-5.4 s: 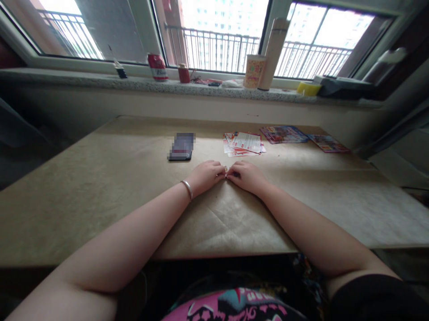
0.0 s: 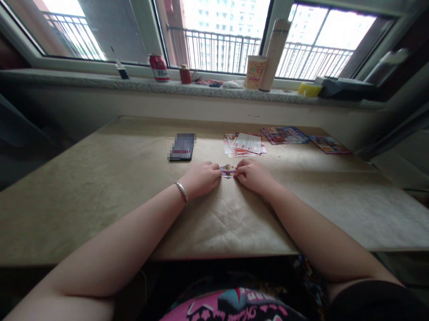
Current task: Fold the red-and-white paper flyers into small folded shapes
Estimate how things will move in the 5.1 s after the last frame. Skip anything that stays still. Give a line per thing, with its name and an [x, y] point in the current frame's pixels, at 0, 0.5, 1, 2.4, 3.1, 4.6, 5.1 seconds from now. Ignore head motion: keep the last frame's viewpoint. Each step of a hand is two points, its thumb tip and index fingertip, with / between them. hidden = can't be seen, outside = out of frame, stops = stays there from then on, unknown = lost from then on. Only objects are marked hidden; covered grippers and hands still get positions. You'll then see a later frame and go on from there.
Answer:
left hand: [219, 177]/[219, 177] [223, 178]/[225, 177] [228, 183]/[226, 173] [224, 177]/[224, 177] stops
right hand: [238, 174]/[234, 177] [239, 175]/[234, 178] [238, 177]/[229, 175] [229, 180]/[229, 180] [228, 181]/[228, 180] [230, 176]/[235, 180] [230, 176]/[233, 179]

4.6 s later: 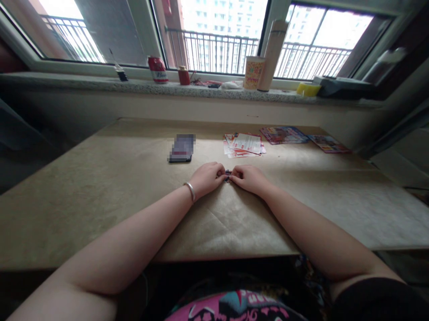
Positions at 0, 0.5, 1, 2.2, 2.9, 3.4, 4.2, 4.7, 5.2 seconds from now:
right hand: [230, 177]/[235, 180] [230, 176]/[233, 179] [232, 175]/[234, 178] [235, 174]/[237, 175] [234, 173]/[238, 175] [234, 173]/[237, 176] [238, 176]/[233, 178] [241, 177]/[236, 178] [243, 176]/[237, 177]

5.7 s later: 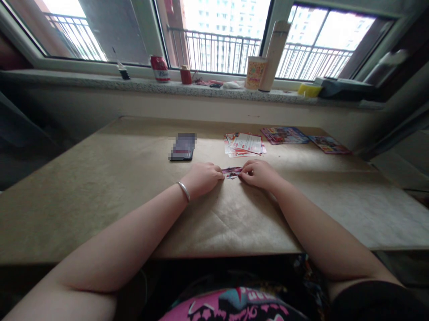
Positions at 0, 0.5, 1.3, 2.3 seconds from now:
left hand: [220, 178]/[223, 181] [222, 177]/[222, 178] [227, 178]/[229, 170] [224, 178]/[226, 173]
right hand: [240, 174]/[240, 177] [238, 172]/[235, 171] [235, 178]/[233, 173] [232, 179]/[230, 174]

